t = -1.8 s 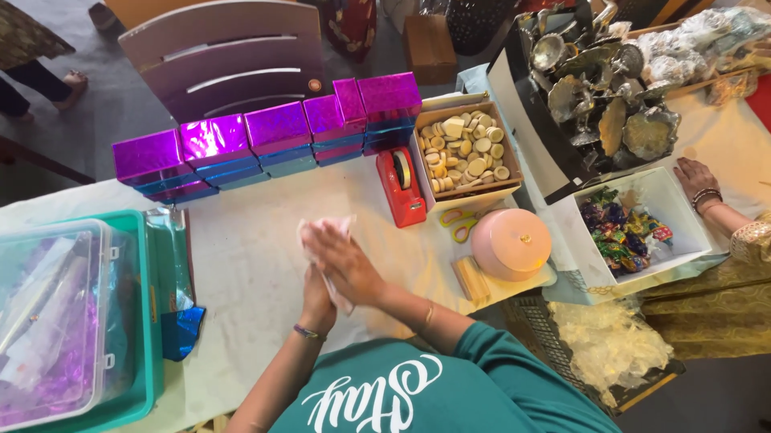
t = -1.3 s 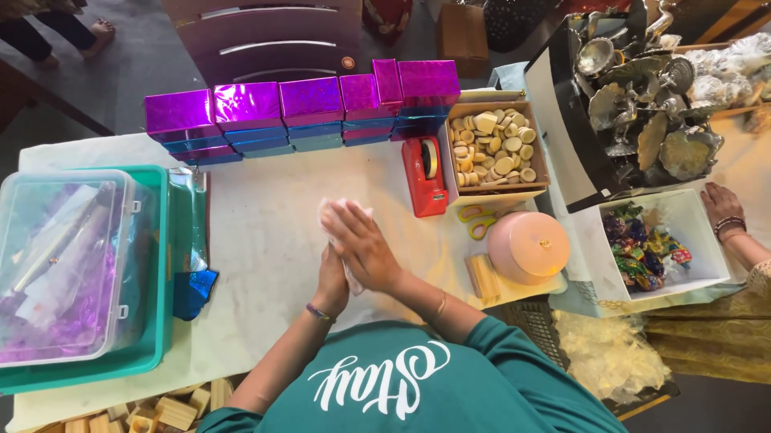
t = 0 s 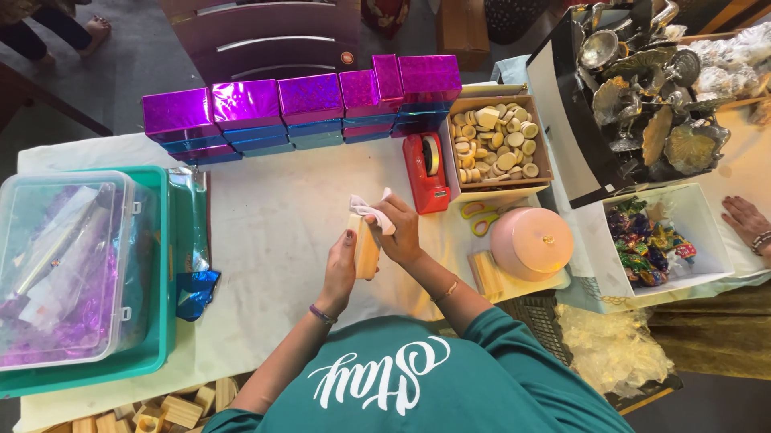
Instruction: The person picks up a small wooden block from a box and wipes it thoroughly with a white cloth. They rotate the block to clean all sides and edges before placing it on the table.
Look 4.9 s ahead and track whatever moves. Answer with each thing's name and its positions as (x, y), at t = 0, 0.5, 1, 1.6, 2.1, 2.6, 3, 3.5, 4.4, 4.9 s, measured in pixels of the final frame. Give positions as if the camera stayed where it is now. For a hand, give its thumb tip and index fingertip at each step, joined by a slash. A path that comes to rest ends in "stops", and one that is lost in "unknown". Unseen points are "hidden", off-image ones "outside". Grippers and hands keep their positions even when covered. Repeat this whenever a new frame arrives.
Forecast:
small wooden block with swivel lid: (364, 244) (337, 230) (316, 225) (328, 222) (323, 219) (322, 218) (325, 218) (335, 228) (341, 221) (337, 227)
white cloth: (373, 213) (388, 246) (393, 245) (354, 218) (335, 225) (341, 240) (337, 228) (346, 226) (359, 223) (353, 229)
left hand: (349, 231)/(371, 234) (325, 221)/(344, 219) (293, 215)/(317, 208) (322, 220)/(328, 209) (321, 217)/(317, 202) (327, 223)/(310, 197) (320, 213)/(329, 212) (317, 214)/(335, 211) (341, 219)/(347, 205) (336, 225)/(348, 206)
right hand: (366, 215)/(369, 210) (387, 231)/(379, 235) (391, 235)/(384, 231) (344, 248)/(339, 244) (339, 245)/(331, 237) (338, 232)/(330, 226) (336, 246)/(331, 238) (359, 226)/(355, 220) (355, 227)/(354, 224) (355, 235)/(352, 230)

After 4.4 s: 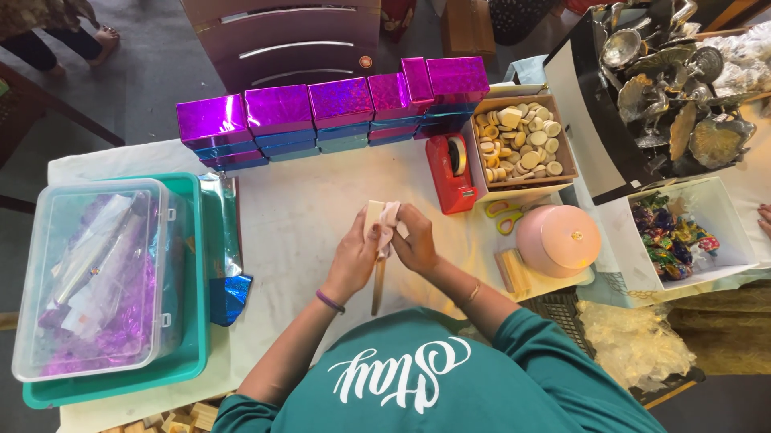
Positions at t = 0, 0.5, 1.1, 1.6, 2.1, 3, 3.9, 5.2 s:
small wooden block with swivel lid: (373, 225) (369, 231) (370, 233) (369, 230) (370, 224) (373, 232) (381, 243) (377, 249)
left hand: (375, 223)/(377, 209) (370, 229)/(378, 210) (357, 225)/(379, 209) (369, 225)/(373, 203) (383, 239)/(365, 198) (381, 249)/(370, 217) (384, 260)/(382, 242) (385, 260)/(384, 249)
right hand: (386, 231)/(386, 227) (387, 239)/(385, 233) (390, 232)/(386, 228) (393, 228)/(387, 224) (388, 228)/(385, 219) (381, 226)/(382, 208) (393, 238)/(376, 215) (392, 242)/(377, 213)

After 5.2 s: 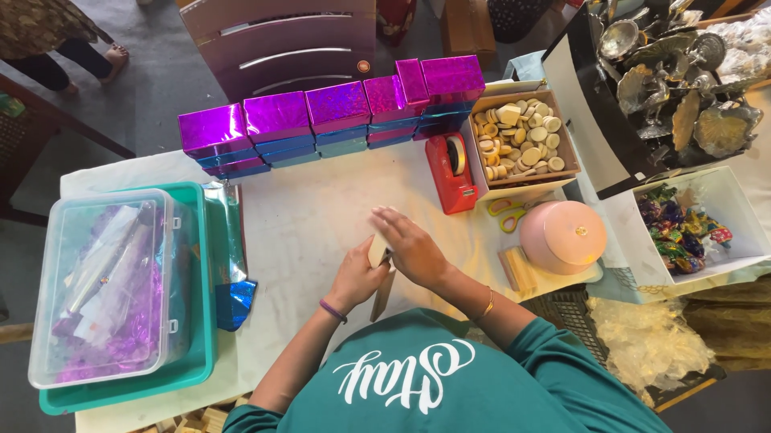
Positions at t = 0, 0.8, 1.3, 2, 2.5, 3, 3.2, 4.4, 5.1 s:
small wooden block with swivel lid: (378, 250) (375, 238) (367, 244) (359, 233) (355, 232) (368, 221) (373, 231) (367, 224) (375, 224)
white cloth: hidden (393, 231) (385, 229) (395, 215) (366, 230) (382, 232) (385, 223) (384, 249) (390, 248)
left hand: (386, 261)/(385, 250) (386, 254)/(383, 238) (377, 260)/(380, 249) (353, 229)/(368, 213) (339, 219)/(361, 220) (375, 230)/(355, 205) (374, 223)/(380, 224) (377, 233)/(361, 204) (381, 233)/(363, 203)
right hand: (392, 243)/(376, 214) (387, 240)/(370, 217) (381, 239)/(362, 217) (392, 211)/(393, 198) (377, 234)/(369, 224) (382, 221)/(382, 221) (384, 227)/(383, 221) (377, 246)/(372, 243) (380, 245)/(375, 241)

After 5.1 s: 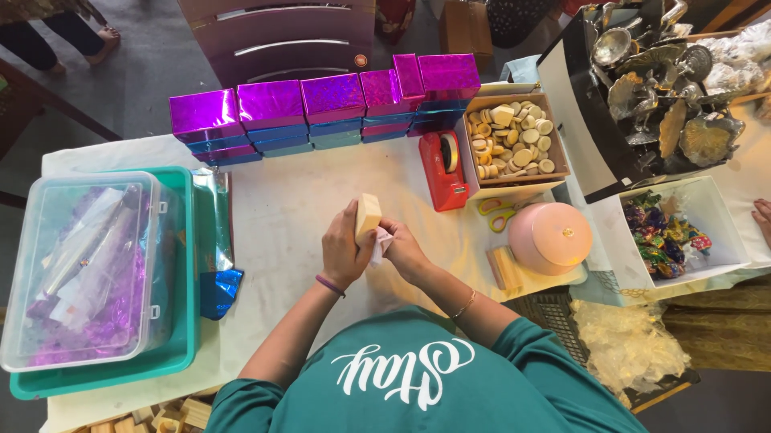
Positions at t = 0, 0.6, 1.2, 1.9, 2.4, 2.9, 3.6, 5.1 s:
small wooden block with swivel lid: (367, 218) (356, 216) (367, 226) (373, 223) (366, 236) (344, 217) (395, 221) (365, 225)
white cloth: (381, 243) (372, 241) (384, 229) (393, 214) (383, 243) (385, 200) (410, 238) (392, 234)
left hand: (373, 227)/(356, 196) (357, 215)/(360, 208) (377, 233)/(371, 219) (369, 228)/(365, 196) (360, 221)/(378, 210) (342, 214)/(337, 188) (404, 228)/(378, 190) (376, 232)/(368, 200)
right hand: (371, 240)/(366, 236) (375, 235)/(369, 228) (382, 234)/(382, 220) (380, 232)/(381, 226) (388, 241)/(383, 229) (393, 203)/(391, 204) (393, 241)/(385, 231) (398, 245)/(393, 249)

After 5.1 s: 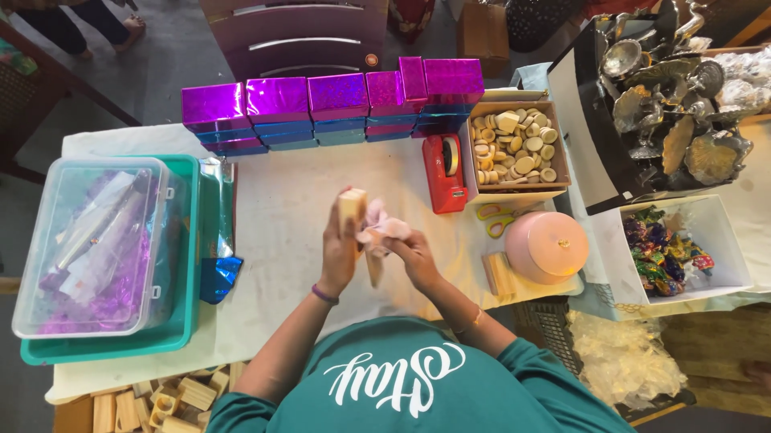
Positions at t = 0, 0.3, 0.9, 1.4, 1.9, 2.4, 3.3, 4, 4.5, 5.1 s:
small wooden block with swivel lid: (352, 216) (367, 231) (378, 223) (386, 228) (379, 220) (372, 236) (392, 244) (392, 241) (386, 236) (369, 243)
white cloth: (381, 229) (390, 215) (401, 203) (409, 193) (393, 216) (372, 210) (398, 205) (416, 212) (414, 206) (375, 210)
left hand: (361, 224)/(357, 192) (364, 218)/(384, 206) (385, 231)/(376, 195) (384, 230)/(381, 199) (371, 217)/(368, 194) (359, 223)/(378, 203) (393, 232)/(379, 212) (389, 235)/(361, 204) (380, 229)/(358, 202) (356, 227)/(344, 197)
right hand: (386, 240)/(381, 244) (387, 245)/(390, 232) (393, 229)/(386, 219) (395, 232)/(397, 218) (392, 248)/(389, 238) (380, 243)/(369, 208) (398, 211)/(400, 209) (407, 223)/(404, 221) (397, 220)/(400, 212) (371, 221)/(371, 207)

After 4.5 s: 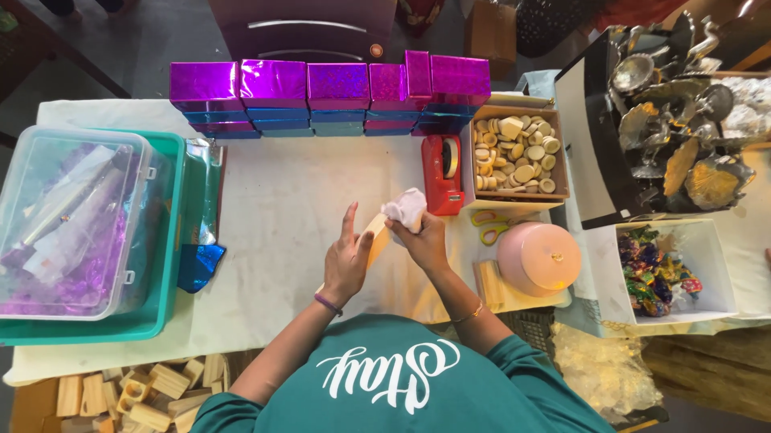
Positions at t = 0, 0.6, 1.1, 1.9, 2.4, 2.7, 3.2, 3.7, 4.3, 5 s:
small wooden block with swivel lid: (376, 238) (358, 243) (362, 238) (384, 225) (388, 223) (367, 237) (372, 235) (372, 232) (364, 238) (362, 238)
white cloth: (406, 209) (367, 210) (376, 205) (362, 221) (349, 230) (364, 227) (372, 213) (385, 214) (381, 222) (378, 222)
left hand: (370, 230)/(350, 201) (345, 227)/(336, 195) (346, 226)/(336, 195) (380, 257)/(376, 245) (374, 251)/(371, 242) (372, 250)/(363, 239) (372, 242)/(361, 237) (370, 244)/(367, 240) (360, 223)/(371, 221) (349, 216)/(383, 236)
right hand: (388, 222)/(391, 214) (361, 222)/(363, 207) (373, 211)/(370, 204) (364, 226)/(368, 211) (352, 240)/(353, 225) (371, 216)/(371, 224) (384, 206)/(384, 215) (391, 202)/(387, 212) (377, 231)/(383, 191) (377, 213)/(380, 191)

